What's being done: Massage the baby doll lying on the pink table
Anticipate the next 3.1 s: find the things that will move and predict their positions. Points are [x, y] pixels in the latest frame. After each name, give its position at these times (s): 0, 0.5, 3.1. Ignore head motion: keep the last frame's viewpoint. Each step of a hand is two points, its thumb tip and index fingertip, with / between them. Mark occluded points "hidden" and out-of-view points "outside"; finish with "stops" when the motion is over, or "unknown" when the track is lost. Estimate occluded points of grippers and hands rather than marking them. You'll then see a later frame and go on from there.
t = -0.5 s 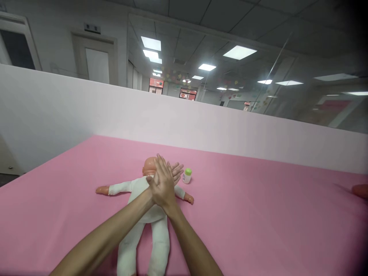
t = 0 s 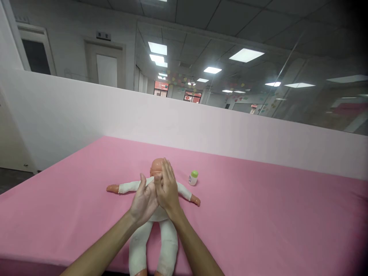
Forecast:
left hand: [144, 172]/[167, 170] [161, 182]/[162, 175] unknown
right hand: [152, 178]/[158, 162] [160, 173]/[158, 167] [162, 199]/[160, 204]

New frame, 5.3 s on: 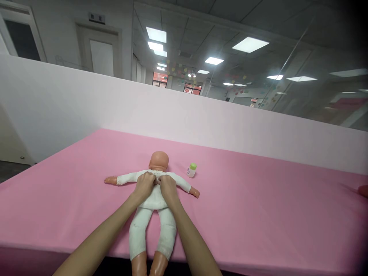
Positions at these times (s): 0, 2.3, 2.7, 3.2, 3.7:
left hand: [154, 180]/[153, 185] [150, 172]/[153, 174] [151, 173]/[151, 178] [154, 178]/[154, 183] [152, 182]/[152, 188]
right hand: [161, 180]/[159, 185] [163, 173]/[162, 174] [164, 175]/[161, 178] [162, 179]/[159, 184] [162, 184]/[159, 190]

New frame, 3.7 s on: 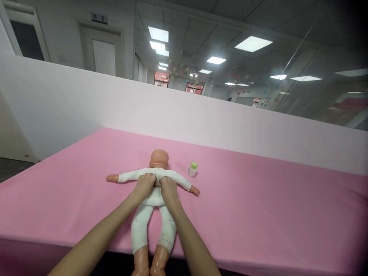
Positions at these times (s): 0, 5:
left hand: [153, 180]/[153, 187] [151, 170]/[154, 171]
right hand: [163, 183]/[160, 188] [164, 171]/[160, 172]

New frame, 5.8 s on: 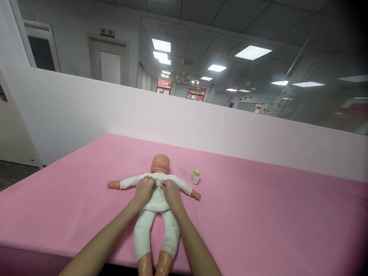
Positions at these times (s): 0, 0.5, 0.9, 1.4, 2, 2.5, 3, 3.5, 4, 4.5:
left hand: [154, 184]/[153, 189] [151, 189]/[152, 196] [151, 189]/[153, 193] [158, 194]/[156, 197] [158, 201]/[158, 201] [161, 202]/[154, 207] [158, 198]/[156, 202] [149, 188]/[150, 192] [159, 165]/[152, 156] [159, 168]/[149, 162]
right hand: [162, 185]/[161, 191] [163, 190]/[160, 194] [163, 190]/[160, 195] [161, 194]/[159, 199] [157, 205]/[157, 201] [161, 201]/[158, 205] [163, 194]/[163, 200] [176, 186]/[170, 194] [174, 186]/[168, 190] unknown

